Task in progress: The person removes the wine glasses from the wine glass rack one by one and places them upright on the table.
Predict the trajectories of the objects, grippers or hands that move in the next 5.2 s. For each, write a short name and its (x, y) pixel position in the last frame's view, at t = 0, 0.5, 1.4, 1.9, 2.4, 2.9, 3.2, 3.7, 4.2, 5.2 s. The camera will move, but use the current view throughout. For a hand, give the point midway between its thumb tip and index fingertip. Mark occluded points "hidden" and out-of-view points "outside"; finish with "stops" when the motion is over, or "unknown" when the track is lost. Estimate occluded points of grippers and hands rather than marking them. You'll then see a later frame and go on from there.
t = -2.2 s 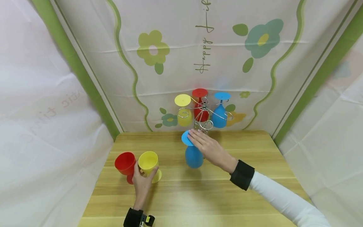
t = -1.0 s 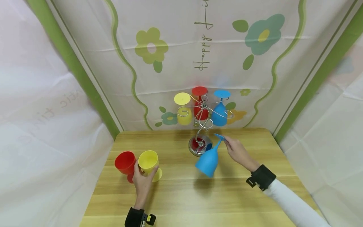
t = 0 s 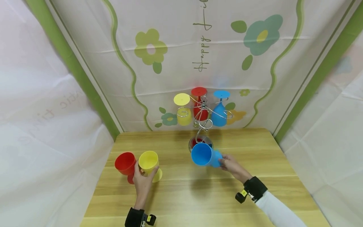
blue plastic wine glass: (205, 156) (204, 160) (199, 159) (194, 162) (192, 164) (190, 163) (182, 160) (177, 162) (174, 163) (174, 163)
left hand: (147, 164) (147, 164) (175, 157) (191, 163) (191, 163) (189, 163) (181, 160) (176, 161) (173, 162) (173, 162)
right hand: (217, 160) (211, 168) (206, 167) (200, 170) (196, 172) (197, 171) (202, 168) (209, 167) (210, 169) (220, 168)

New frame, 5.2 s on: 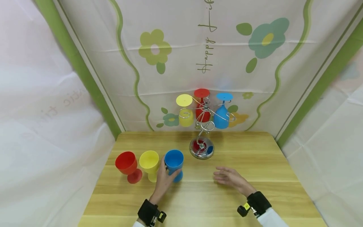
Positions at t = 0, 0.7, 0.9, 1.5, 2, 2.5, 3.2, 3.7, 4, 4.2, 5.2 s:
yellow plastic wine glass: (185, 113) (185, 113) (185, 113) (185, 113) (185, 113) (185, 113) (184, 113) (182, 120) (184, 125) (184, 127) (192, 133)
red plastic wine glass: (203, 108) (203, 108) (203, 108) (203, 108) (203, 108) (203, 108) (202, 109) (195, 110) (192, 113) (190, 113) (185, 117)
blue plastic wine glass: (222, 114) (222, 114) (222, 114) (222, 114) (222, 114) (222, 114) (220, 115) (216, 114) (213, 112) (206, 111) (198, 108)
right hand: (220, 171) (245, 133) (247, 115) (217, 98) (205, 99) (205, 100) (208, 101) (207, 100) (207, 101) (207, 101) (210, 100)

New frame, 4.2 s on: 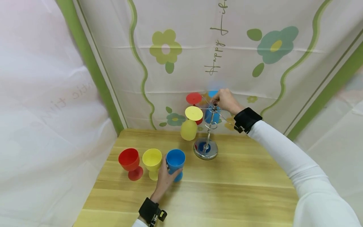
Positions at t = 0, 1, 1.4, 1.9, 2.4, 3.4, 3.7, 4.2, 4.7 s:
yellow plastic wine glass: (190, 127) (198, 133) (198, 133) (198, 133) (198, 133) (198, 137) (196, 135) (195, 133) (199, 133)
blue plastic wine glass: (213, 112) (206, 108) stops
right hand: (214, 102) (217, 101) (214, 104) (209, 107) (202, 124) (200, 126) (195, 122) (196, 116) (200, 116)

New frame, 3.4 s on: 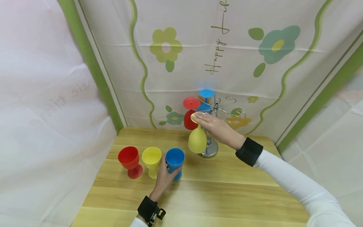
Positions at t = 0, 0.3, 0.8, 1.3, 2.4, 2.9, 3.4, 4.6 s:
yellow plastic wine glass: (197, 137) (195, 135) (195, 132) (199, 132) (206, 138) (208, 140) (208, 144) (209, 162)
right hand: (199, 125) (195, 122) (195, 115) (200, 115) (208, 119) (210, 123) (208, 129) (216, 143)

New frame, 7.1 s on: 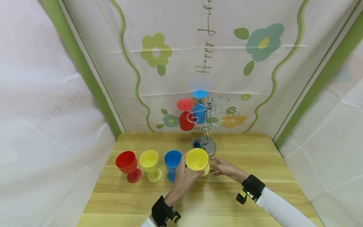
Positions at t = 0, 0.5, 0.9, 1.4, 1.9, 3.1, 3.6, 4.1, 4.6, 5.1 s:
left hand: (198, 162) (199, 164) (199, 165) (197, 164) (197, 162) (194, 162) (194, 161) (186, 155) (175, 154) (172, 155)
right hand: (210, 164) (212, 165) (212, 165) (213, 164) (221, 158) (223, 103) (209, 99) (209, 105) stops

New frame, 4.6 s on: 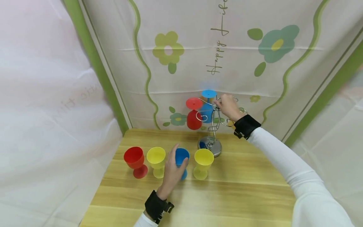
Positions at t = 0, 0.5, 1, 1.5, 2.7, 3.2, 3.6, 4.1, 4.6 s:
red plastic wine glass: (194, 117) (195, 118) (194, 120) (195, 124) (209, 134) (208, 134) (209, 135) (208, 136) (204, 134)
blue plastic wine glass: (207, 110) (206, 110) (205, 110) (202, 111) (196, 121) stops
right hand: (219, 103) (220, 103) (219, 102) (219, 96) (220, 100) (212, 120) (216, 124) (213, 125) (208, 121)

